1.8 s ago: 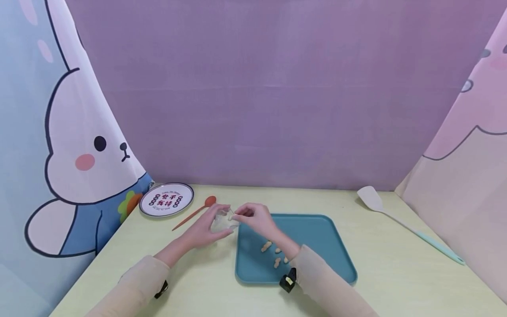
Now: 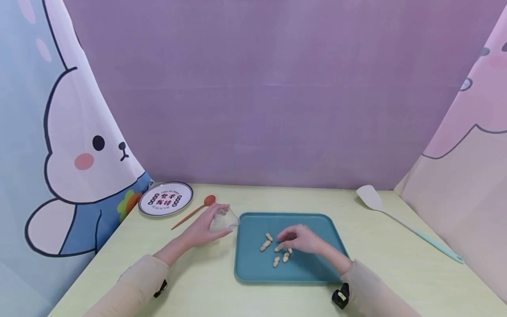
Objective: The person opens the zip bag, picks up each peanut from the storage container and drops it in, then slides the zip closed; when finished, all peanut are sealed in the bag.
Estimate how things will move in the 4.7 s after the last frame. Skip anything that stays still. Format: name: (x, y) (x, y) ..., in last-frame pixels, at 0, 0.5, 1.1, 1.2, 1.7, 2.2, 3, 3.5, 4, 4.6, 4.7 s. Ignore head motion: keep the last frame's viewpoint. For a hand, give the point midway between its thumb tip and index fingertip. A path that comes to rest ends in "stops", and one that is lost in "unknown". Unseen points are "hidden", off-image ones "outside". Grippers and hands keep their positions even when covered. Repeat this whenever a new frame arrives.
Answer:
peanut in shell: (278, 247) (278, 247) (277, 248) (276, 244) (277, 234) (262, 221) (232, 218) hidden hidden hidden hidden
right hand: (277, 244) (278, 247) (277, 249) (277, 247) (277, 235) (262, 223) (230, 219) (234, 216) (255, 222) (280, 236) (282, 239)

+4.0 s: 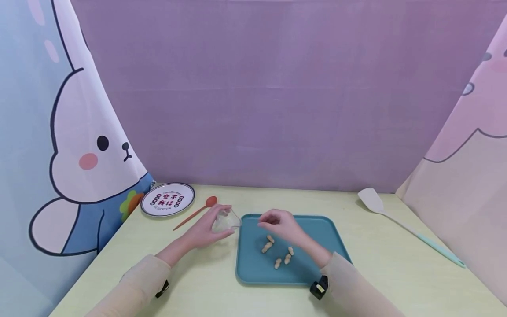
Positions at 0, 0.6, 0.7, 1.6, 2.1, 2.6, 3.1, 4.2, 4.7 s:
peanut in shell: (291, 250) (291, 250) (291, 250) (291, 251) (290, 255) (292, 247) (288, 239) (237, 214) (232, 216)
right hand: (257, 224) (282, 238) (284, 240) (289, 252) (289, 255) (292, 249) (286, 240) (237, 214) (232, 214)

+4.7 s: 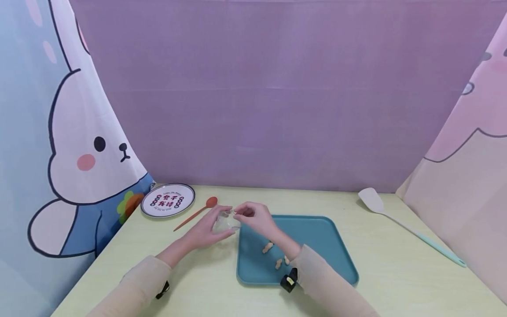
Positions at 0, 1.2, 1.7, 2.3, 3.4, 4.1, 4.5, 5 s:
long peanut in shell: (268, 247) (268, 247) (264, 247) (263, 248) (270, 243) (251, 217) (232, 215) (231, 218)
right hand: (233, 214) (265, 235) (265, 246) (266, 252) (269, 244) (253, 217) (234, 215) (232, 216)

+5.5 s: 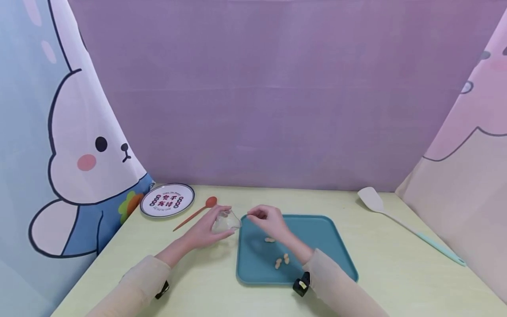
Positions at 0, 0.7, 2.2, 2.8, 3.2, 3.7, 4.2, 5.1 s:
peanut in shell: (269, 240) (269, 240) (269, 232) (249, 217) (232, 217) hidden hidden hidden
right hand: (246, 216) (266, 233) (268, 233) (246, 217) (232, 218) (232, 219) (246, 219) (277, 248)

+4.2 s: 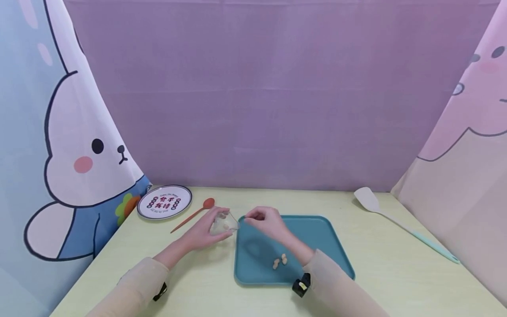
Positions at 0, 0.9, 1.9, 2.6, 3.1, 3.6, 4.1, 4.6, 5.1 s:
plump peanut in shell: (284, 259) (284, 259) (285, 263) (275, 238) (251, 221) (231, 217) (229, 220) hidden hidden
right hand: (243, 220) (275, 248) (285, 263) (274, 240) (250, 221) (231, 216) (228, 217) (239, 220) (261, 233)

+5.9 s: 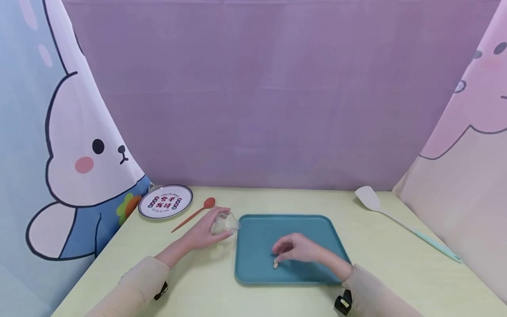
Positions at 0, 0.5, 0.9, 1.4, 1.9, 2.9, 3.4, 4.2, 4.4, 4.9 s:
peanut in shell: (276, 262) (275, 264) (276, 264) (275, 253) (262, 227) (229, 220) hidden hidden hidden hidden
left hand: (229, 221) (229, 221) (229, 221) (230, 221) (229, 221) (229, 220) (229, 220) (222, 207) (221, 205) (221, 199)
right hand: (273, 258) (275, 264) (276, 264) (274, 255) (260, 228) (227, 219) (234, 216) (232, 214) (235, 205) (242, 201)

